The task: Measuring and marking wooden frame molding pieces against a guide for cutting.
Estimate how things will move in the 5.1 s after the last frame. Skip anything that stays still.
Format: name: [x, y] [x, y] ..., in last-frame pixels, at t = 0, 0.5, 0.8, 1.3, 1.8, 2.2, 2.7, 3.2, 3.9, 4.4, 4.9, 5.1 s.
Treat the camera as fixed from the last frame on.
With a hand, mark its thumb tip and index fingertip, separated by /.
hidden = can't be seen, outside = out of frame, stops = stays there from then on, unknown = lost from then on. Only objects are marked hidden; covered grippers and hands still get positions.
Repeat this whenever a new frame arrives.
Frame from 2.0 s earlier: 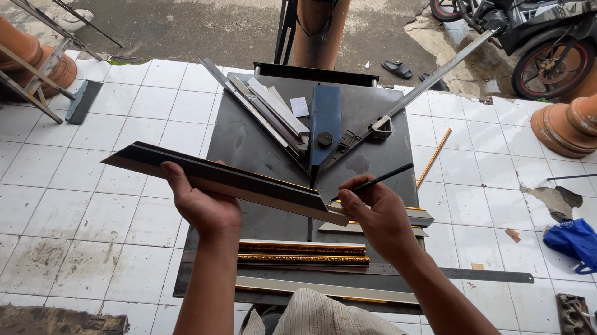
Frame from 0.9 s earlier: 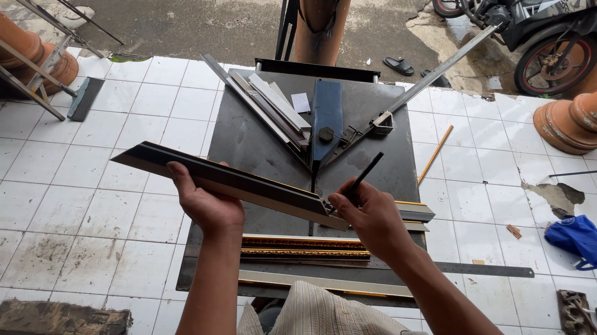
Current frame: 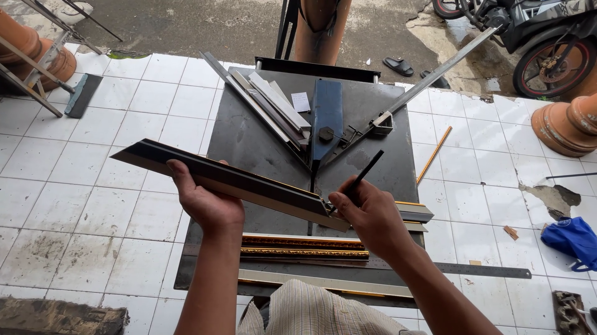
long gold-patterned frame molding: [229, 191] [230, 191] [230, 190] [233, 191] [254, 197] [290, 203] [287, 211] [301, 205] [319, 211] [287, 246] [276, 246] [285, 243]
short grey mitred molding piece: [233, 177] [234, 177] [235, 177] [238, 177] [261, 185] [298, 197] [385, 225] [375, 260] [377, 269] [341, 268] [323, 277] [323, 277]
black pencil: [359, 179] [358, 178] [357, 177] [358, 179] [367, 195] [358, 222] [406, 242] [382, 274] [379, 268] [355, 275] [353, 245] [372, 262]
left hand: [174, 159]/[178, 151] [173, 159]/[178, 153] [171, 158]/[177, 151] [177, 158]/[183, 155] [208, 159]/[218, 159] [266, 160]/[269, 159] [262, 172]/[267, 180] [292, 163]/[293, 172] [341, 211]/[323, 206] [331, 230]/[328, 218] [318, 228]/[315, 214] [327, 228]/[325, 212]
right hand: [333, 196]/[332, 201] [333, 195]/[331, 201] [332, 193]/[331, 199] [332, 193]/[333, 201] [338, 181]/[329, 180] [332, 216]/[323, 207] [389, 233]/[387, 236] [370, 263]/[370, 270] [380, 274]/[374, 255] [344, 265]/[344, 259] [366, 251]/[363, 245] [386, 266]/[383, 261]

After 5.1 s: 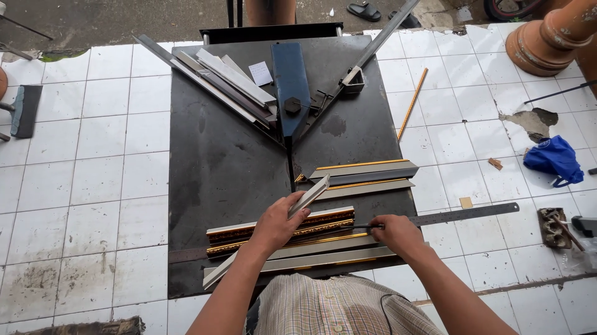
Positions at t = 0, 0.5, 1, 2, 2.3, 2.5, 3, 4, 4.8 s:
long gold-patterned frame molding: [268, 232] [291, 229] [313, 200] [296, 197] [331, 188] [344, 179] [342, 163] [348, 148] [311, 147]
small molding offcut: [300, 179] [300, 179] [300, 179] [348, 183] [423, 176] [456, 163] hidden hidden hidden
left hand: [308, 208]/[305, 191] [347, 209]/[350, 213] [303, 222]/[305, 218] [287, 205]/[293, 198] [331, 193]/[337, 188] [357, 185]/[358, 183] [372, 173]/[370, 169] [295, 196]/[288, 177] [256, 170]/[218, 160]
right hand: [377, 230]/[373, 225] [361, 200]/[351, 195] [384, 159]/[367, 160] [355, 184]/[344, 175] [433, 185]/[428, 169] [467, 170]/[461, 157] [460, 110]/[447, 104] [351, 134]/[345, 146] [315, 136]/[320, 152]

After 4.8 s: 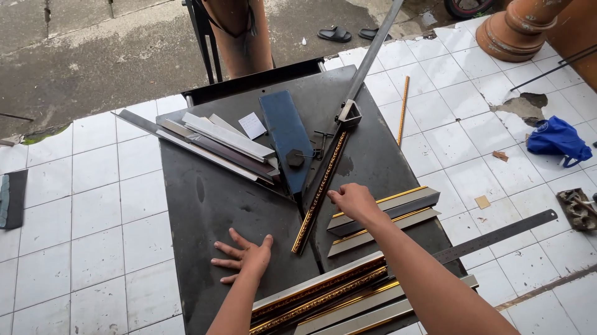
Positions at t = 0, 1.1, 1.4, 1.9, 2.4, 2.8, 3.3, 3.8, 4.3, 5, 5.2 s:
long gold-patterned frame molding: [321, 192] [319, 196] [319, 196] [319, 196] [319, 196] [319, 192] [328, 184] [328, 175] [327, 168] stops
metal stop block: [349, 114] [347, 117] [349, 114] [350, 111] [361, 90] stops
right hand: [329, 190]/[338, 206] [334, 111]/[330, 118] [337, 105]/[341, 102] [335, 120]/[334, 99] [346, 92]/[351, 81] [333, 170]/[334, 173] [325, 201]/[320, 195] [325, 192]/[318, 185] [321, 183]/[330, 160] [320, 178]/[331, 154] [321, 179]/[331, 155]

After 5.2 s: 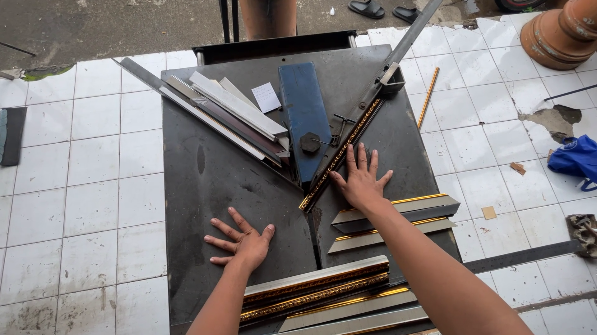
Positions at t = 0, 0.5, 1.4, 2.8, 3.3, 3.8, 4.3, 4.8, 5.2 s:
long gold-patterned frame molding: [341, 154] [338, 137] [344, 148] [343, 150] [343, 149] [343, 144] [339, 121] [342, 145] [347, 149]
black sliding mitre saw tabletop: [306, 190] [303, 171] [304, 187] [303, 187] [303, 187] [303, 180] [300, 155] [303, 181] [303, 182]
left hand: [270, 227]/[231, 210] [267, 205]/[228, 190] [269, 220]/[230, 204] [269, 222]/[229, 205] [269, 222]/[229, 205] [269, 215]/[229, 199] [264, 188]/[226, 173] [267, 215]/[228, 199] [268, 216]/[228, 201]
right hand: [333, 172]/[349, 147] [328, 151]/[345, 128] [333, 169]/[349, 144] [329, 178]/[345, 150] [327, 172]/[347, 144] [326, 166]/[346, 139] [322, 141]/[340, 115] [326, 166]/[345, 138] [331, 183]/[330, 163]

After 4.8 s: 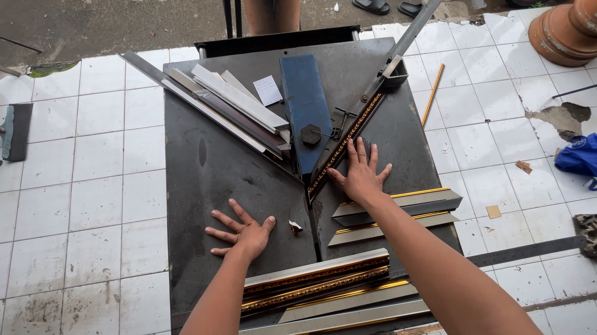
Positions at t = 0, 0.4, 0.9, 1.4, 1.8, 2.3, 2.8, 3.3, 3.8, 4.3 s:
long gold-patterned frame molding: [346, 147] [351, 152] [353, 156] [347, 148] [347, 145] [346, 147] [343, 128] [344, 132] [345, 145] [349, 152]
black sliding mitre saw tabletop: [306, 184] [307, 185] [307, 185] [307, 185] [307, 185] [306, 184] [302, 165] [303, 168] [305, 179] [305, 179]
left hand: [270, 218]/[231, 201] [270, 219]/[231, 203] [270, 219]/[231, 202] [271, 219]/[230, 203] [270, 220]/[231, 203] [270, 220]/[231, 203] [266, 199]/[227, 183] [267, 203]/[227, 187] [268, 215]/[229, 198] [269, 214]/[229, 198]
right hand: [330, 169]/[350, 141] [334, 186]/[334, 166] [333, 192]/[329, 190] [332, 178]/[346, 152] [327, 173]/[347, 145] [325, 176]/[346, 147] [321, 157]/[342, 130] [322, 161]/[343, 131] [324, 177]/[345, 146] [330, 186]/[326, 181]

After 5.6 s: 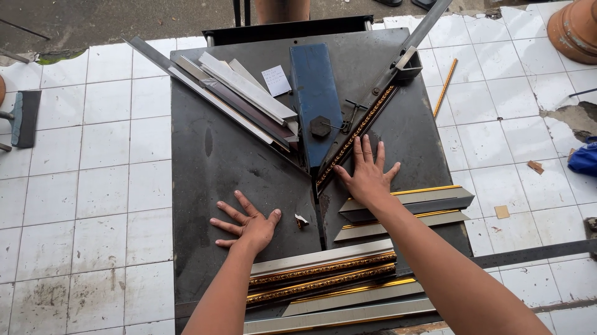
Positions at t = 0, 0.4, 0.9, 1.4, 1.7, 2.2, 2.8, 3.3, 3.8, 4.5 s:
long gold-patterned frame molding: [355, 139] [355, 139] [354, 132] [353, 111] [355, 128] [358, 139] [361, 147] [356, 144] [356, 135] [356, 137]
black sliding mitre saw tabletop: [313, 177] [313, 177] [312, 169] [310, 147] [311, 166] [313, 173] stops
left hand: [276, 212]/[236, 193] [276, 212]/[236, 194] [275, 204]/[236, 186] [272, 181]/[234, 164] [275, 200]/[235, 182] [276, 208]/[235, 191] stops
right hand: [338, 167]/[355, 139] [336, 168]/[355, 139] [335, 160]/[354, 133] [332, 138]/[350, 113] [335, 157]/[354, 130] [335, 177]/[333, 162] [338, 187]/[329, 182] [335, 183]/[331, 177] [339, 160]/[357, 135] [338, 162]/[357, 135]

